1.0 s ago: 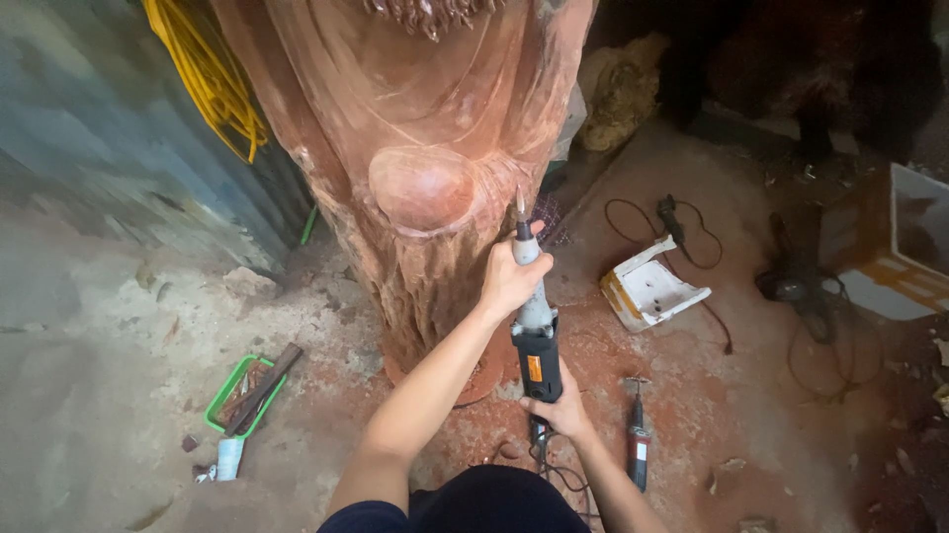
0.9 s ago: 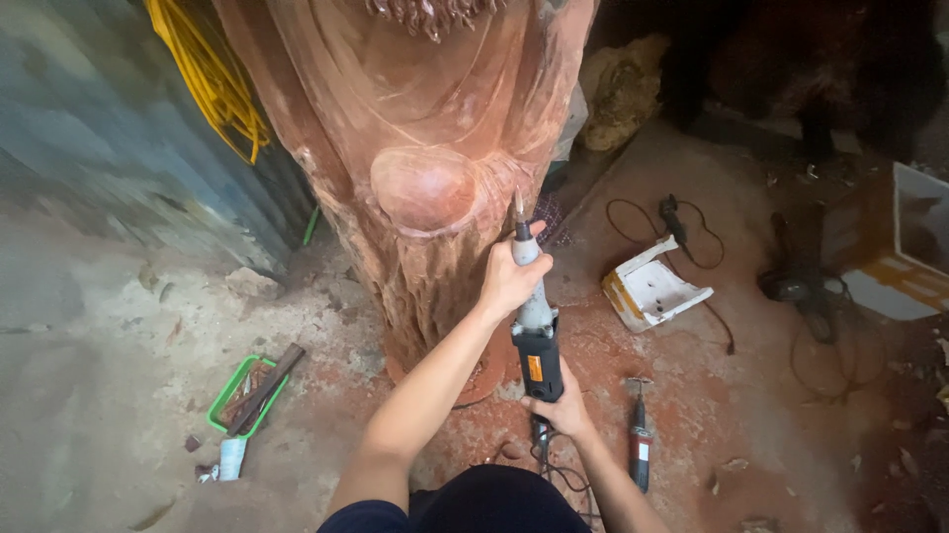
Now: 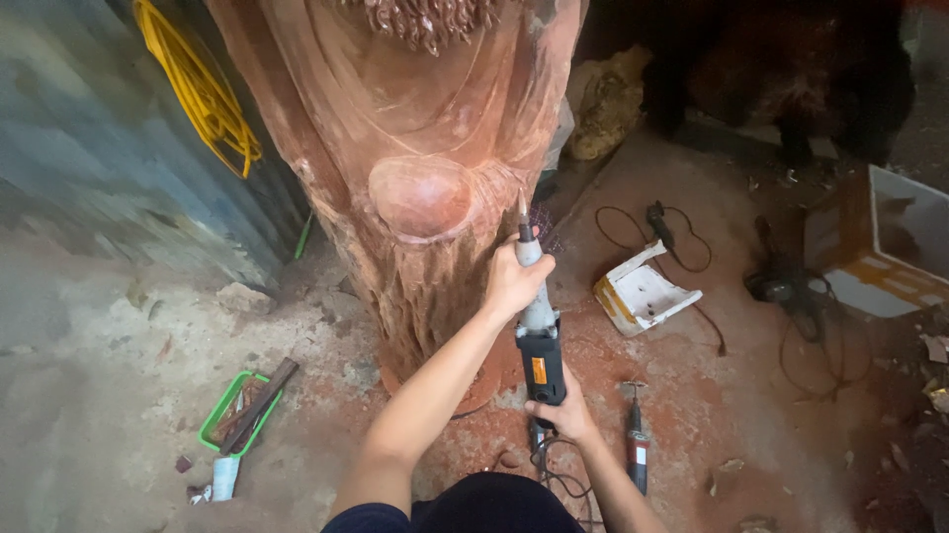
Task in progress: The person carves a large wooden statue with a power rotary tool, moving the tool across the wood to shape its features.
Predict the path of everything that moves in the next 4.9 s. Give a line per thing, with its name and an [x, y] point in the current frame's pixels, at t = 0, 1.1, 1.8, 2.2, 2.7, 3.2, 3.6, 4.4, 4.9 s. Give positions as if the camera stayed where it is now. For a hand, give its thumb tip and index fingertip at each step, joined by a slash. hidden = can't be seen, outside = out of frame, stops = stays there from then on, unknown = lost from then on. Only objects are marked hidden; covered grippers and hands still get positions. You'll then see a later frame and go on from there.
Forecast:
grey and black rotary grinder: [537, 321] [583, 323] [602, 286] [599, 285] [602, 277] [609, 267] [617, 257] [555, 349] [536, 358]
left hand: [550, 261]/[541, 242] [593, 244]/[580, 223] [537, 192]/[540, 177] [538, 188]/[538, 173] [539, 178]/[541, 161] [542, 166]/[546, 144] [540, 150]/[551, 128] [595, 288]/[593, 285] [571, 297]/[569, 297]
right hand: [524, 406]/[536, 362] [579, 418]/[599, 376] [659, 418]/[696, 317] [646, 416]/[685, 320] [649, 407]/[693, 308] [661, 396]/[698, 293] [672, 388]/[716, 281] [521, 443]/[540, 411] [510, 453]/[521, 417]

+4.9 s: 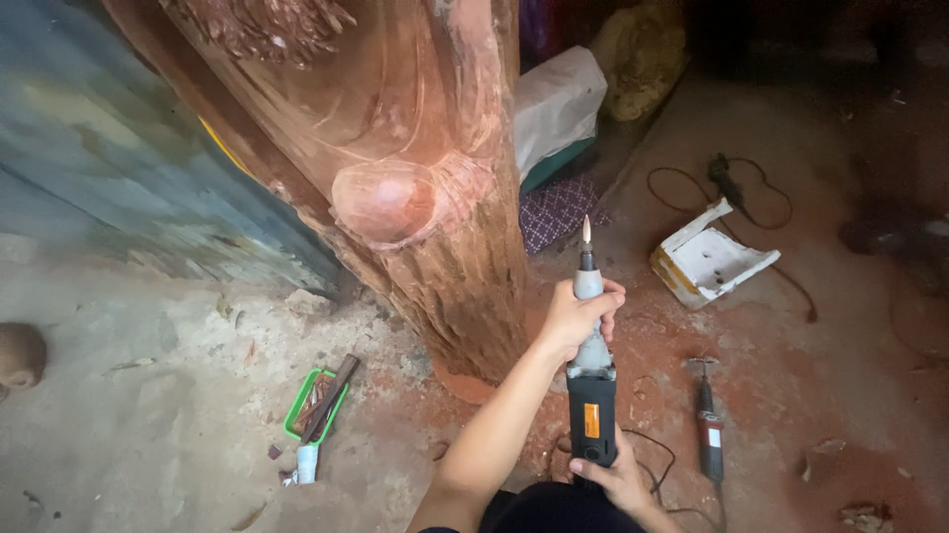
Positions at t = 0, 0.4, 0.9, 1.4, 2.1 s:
grey and black rotary grinder: [590, 364] [589, 364] [595, 367] [630, 378] [670, 318]
left hand: [622, 297]/[620, 297] [618, 299]/[617, 297] [628, 300]/[627, 291] [663, 307]/[669, 298] [636, 222]/[644, 221]
right hand: [572, 464]/[582, 424] [572, 465]/[583, 418] [577, 466]/[590, 417] [614, 480]/[627, 437] [733, 475]/[728, 408]

